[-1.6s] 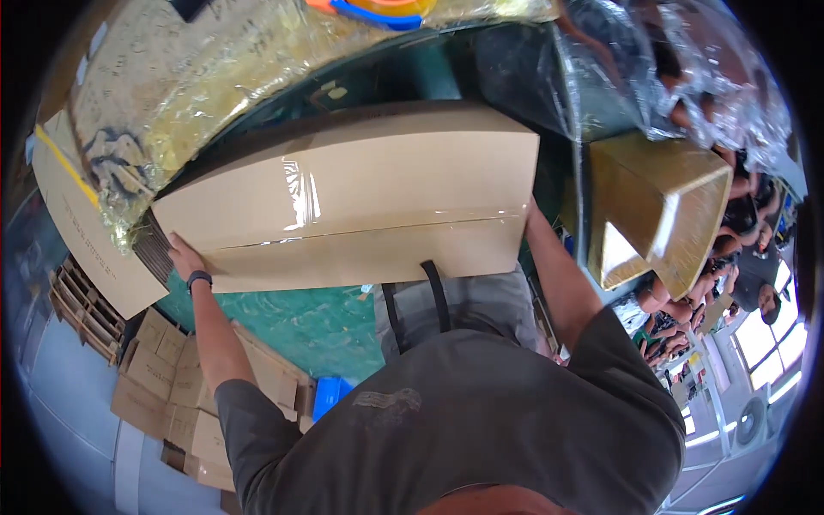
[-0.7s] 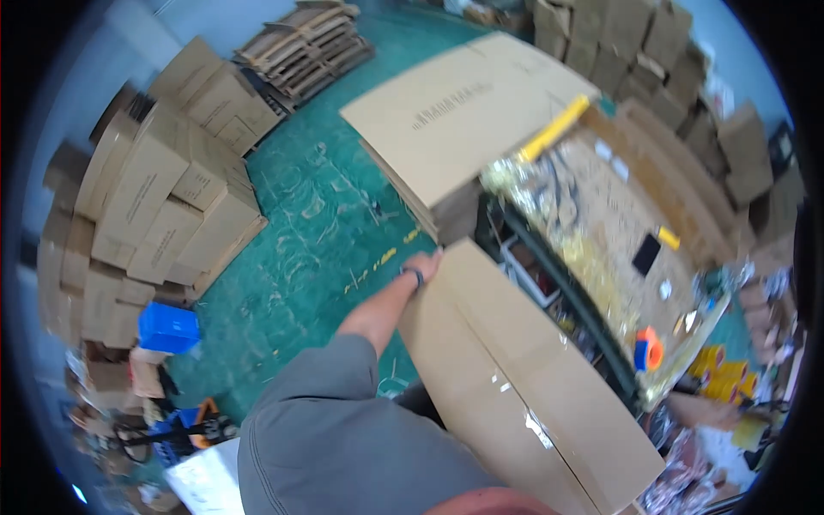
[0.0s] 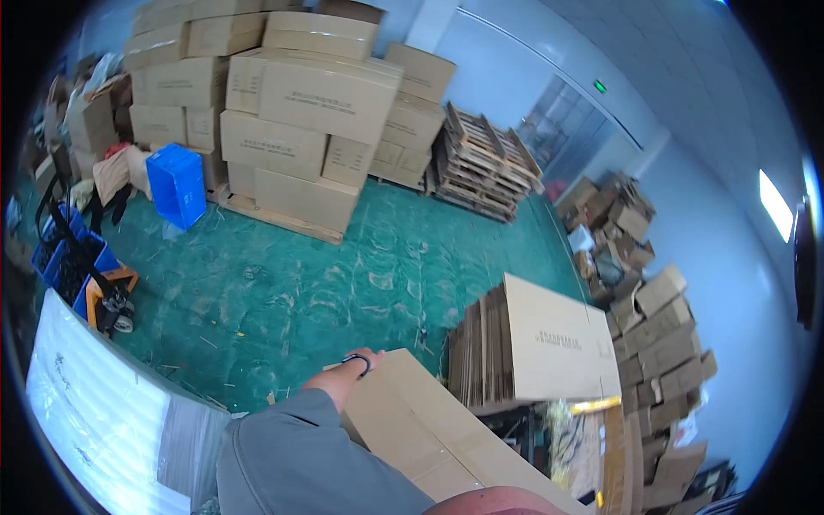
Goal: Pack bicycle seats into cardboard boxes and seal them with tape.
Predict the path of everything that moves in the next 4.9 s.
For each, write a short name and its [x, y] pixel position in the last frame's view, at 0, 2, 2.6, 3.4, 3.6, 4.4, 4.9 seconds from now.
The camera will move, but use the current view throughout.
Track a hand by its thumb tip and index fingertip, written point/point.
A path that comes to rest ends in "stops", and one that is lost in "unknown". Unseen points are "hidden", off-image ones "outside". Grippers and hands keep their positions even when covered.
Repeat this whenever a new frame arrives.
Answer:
taped cardboard box: [438, 438] [305, 52] [305, 43] [341, 87] stops
long cardboard box: [560, 341] [560, 341] [560, 341] [560, 341] [560, 341] [554, 355] [544, 347]
left hand: [386, 348]/[371, 355] [226, 50]/[231, 52] [223, 52]/[226, 53] [248, 104]/[251, 103] [312, 182]/[314, 185] [515, 350]/[534, 348] [517, 346]/[530, 350]

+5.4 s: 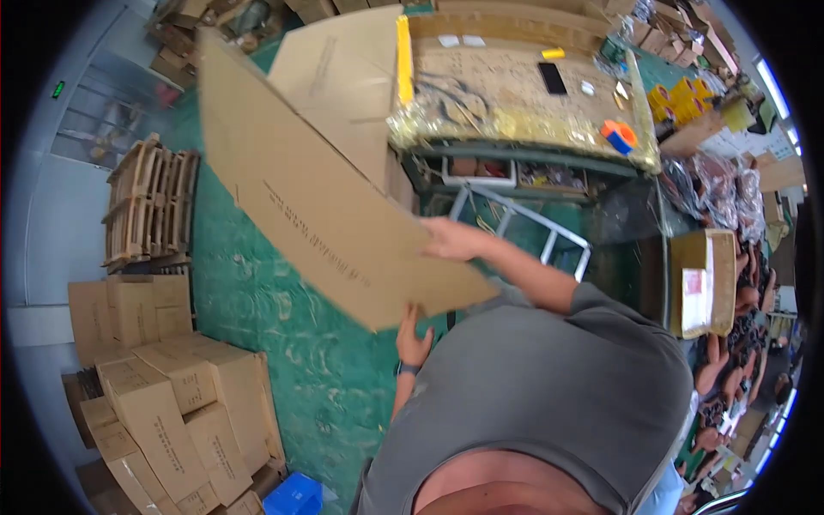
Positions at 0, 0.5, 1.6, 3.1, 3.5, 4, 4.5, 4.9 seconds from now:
long cardboard box: [315, 212] [482, 280] [552, 244] [554, 249] [550, 256] [559, 253] [567, 249] [550, 229]
orange and blue tape dispenser: [619, 135] [619, 135] [619, 135] [611, 128] [577, 148] [605, 194] [604, 309] [686, 284]
left hand: [428, 325]/[413, 305] [389, 337]/[382, 328] [527, 320]/[487, 298] [573, 245]/[559, 219] [578, 248]/[565, 195] [573, 236]/[563, 188] [579, 236]/[573, 188] [653, 281]/[645, 267]
right hand: [423, 246]/[410, 228] [658, 295]/[638, 283] [644, 201]/[647, 182] [615, 137]/[617, 122] [563, 131]/[565, 135] [597, 183]/[598, 176] [596, 301]/[599, 293] [677, 308]/[681, 282]

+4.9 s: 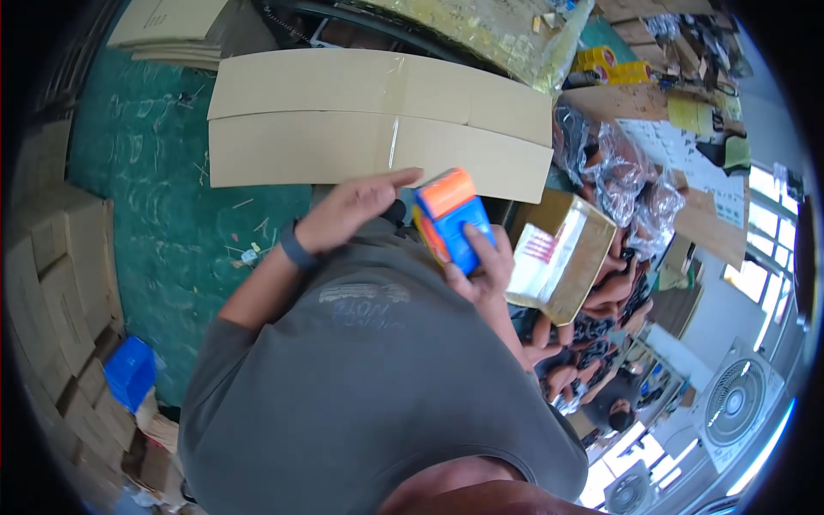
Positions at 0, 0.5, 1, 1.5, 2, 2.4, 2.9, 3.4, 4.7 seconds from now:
long cardboard box: [384, 118] [384, 118] [395, 123] [393, 141] [398, 138] [395, 132] [378, 120] [420, 9] [430, 91]
orange and blue tape dispenser: [453, 221] [307, 138] [280, 108] [537, 142] [569, 157] [532, 92] [547, 50] stops
left hand: [394, 188]/[408, 171] [169, 137]/[173, 122] [234, 79]/[232, 101] [252, 77]/[215, 93] [468, 102]/[431, 79] [417, 108]/[380, 88] [213, 91]/[203, 119] [70, 123]/[102, 88] [602, 170]/[623, 145]
right hand: [437, 252]/[453, 216] [326, 157]/[300, 134] [291, 119]/[287, 105] [549, 153]/[540, 139] [576, 168]/[567, 156] [539, 105]/[544, 84] [540, 116]/[545, 127] [632, 229]/[608, 193] [625, 224]/[627, 247]

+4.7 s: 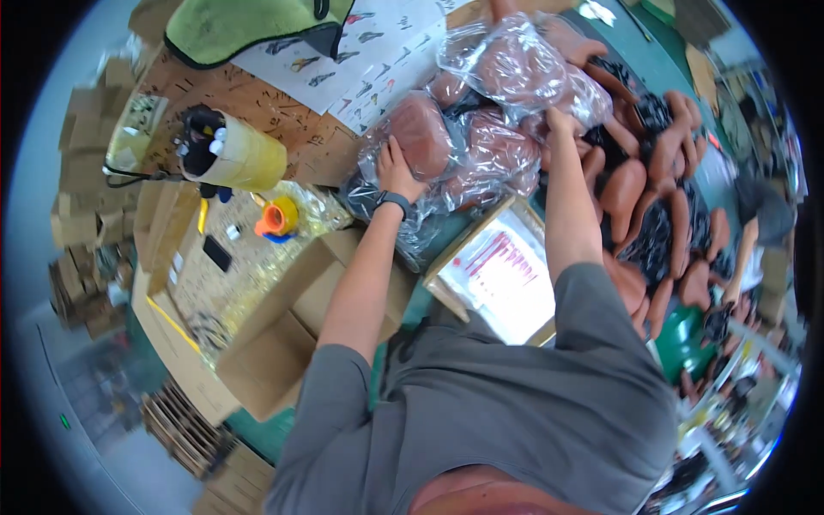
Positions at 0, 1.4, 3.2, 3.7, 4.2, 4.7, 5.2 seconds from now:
bagged brown bicycle seat: [420, 135] [281, 348] [272, 359] stops
bagged brown bicycle seat: [518, 67] [314, 336] [292, 346] stops
bagged brown bicycle seat: hidden hidden [360, 295] [314, 318] [314, 325] stops
bagged brown bicycle seat: hidden hidden [361, 211] [348, 215] [375, 191] [341, 301] [335, 310]
left hand: [424, 177]/[388, 134] [307, 354]/[299, 344] [359, 314]/[360, 311] [320, 339]/[312, 325] [338, 349]/[326, 336] [317, 396]/[308, 385] [311, 400]/[310, 387]
right hand: [539, 106]/[577, 109] [307, 338]/[308, 333] [345, 294]/[343, 291] [343, 238]/[339, 219] [399, 227]/[409, 202] [349, 322]/[354, 314] [304, 327]/[302, 307]

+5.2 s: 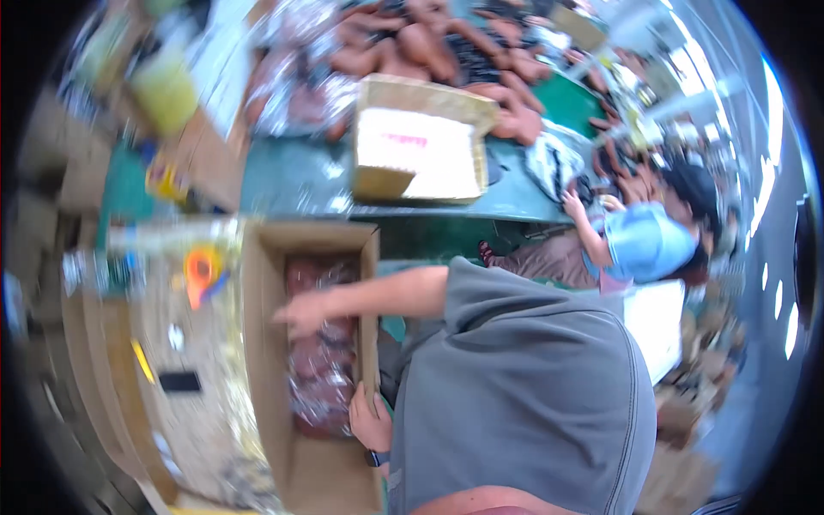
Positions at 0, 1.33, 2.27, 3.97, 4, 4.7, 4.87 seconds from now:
white foam sheet: hidden [653, 325] [318, 361] [329, 301] stops
bagged brown bicycle seat: hidden hidden hidden [302, 445] [305, 448] [304, 412] [315, 416]
bagged brown bicycle seat: hidden hidden hidden [311, 136] [307, 163] [314, 379] [323, 382]
left hand: [380, 387]/[366, 374] [585, 322]/[584, 299] [333, 474]/[335, 482] [344, 453]/[323, 461] [339, 459]/[321, 462] [340, 418]/[324, 422] [361, 398]/[343, 398]
right hand: [306, 321]/[289, 306] [642, 324]/[648, 313] [321, 268]/[300, 250] [381, 141]/[361, 140] [387, 177]/[363, 169] [351, 373]/[341, 373] [346, 348]/[334, 352]

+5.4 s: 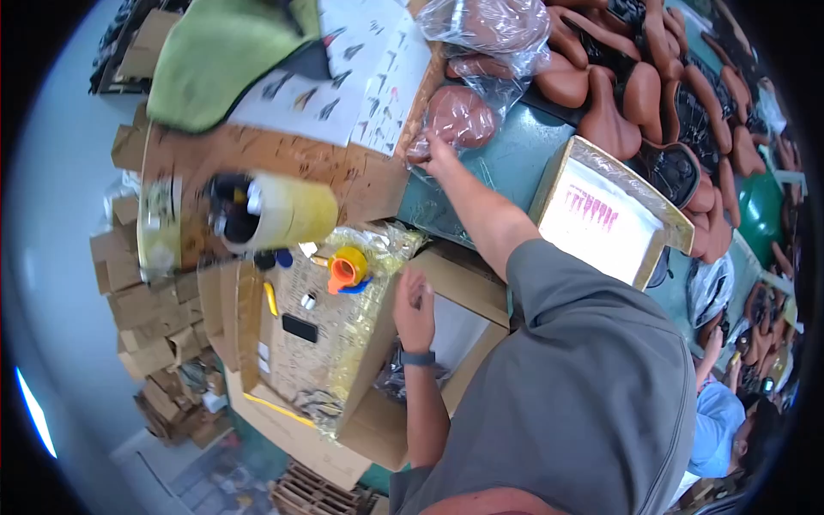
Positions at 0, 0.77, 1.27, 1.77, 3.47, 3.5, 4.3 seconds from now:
bagged brown bicycle seat: [458, 118] [447, 232] [448, 380] [432, 355] [373, 358] stops
bagged brown bicycle seat: [496, 23] [445, 31] [509, 230] [450, 317] [404, 333] stops
bagged brown bicycle seat: hidden hidden hidden hidden [423, 391] [425, 384] [418, 316]
bagged brown bicycle seat: hidden hidden [410, 147] [410, 147] [448, 107] [446, 118] [436, 223]
left hand: [421, 298]/[400, 278] [460, 264]/[466, 258] [436, 390]/[432, 383] [446, 337]/[435, 327] [454, 411]/[437, 405] [451, 407]/[432, 402] [452, 311]/[448, 304]
right hand: [407, 145]/[416, 151] [404, 16]/outside [501, 280]/[481, 247] [452, 340]/[443, 330] [413, 128]/[405, 124] [420, 143]/[411, 139] [461, 224]/[460, 211]

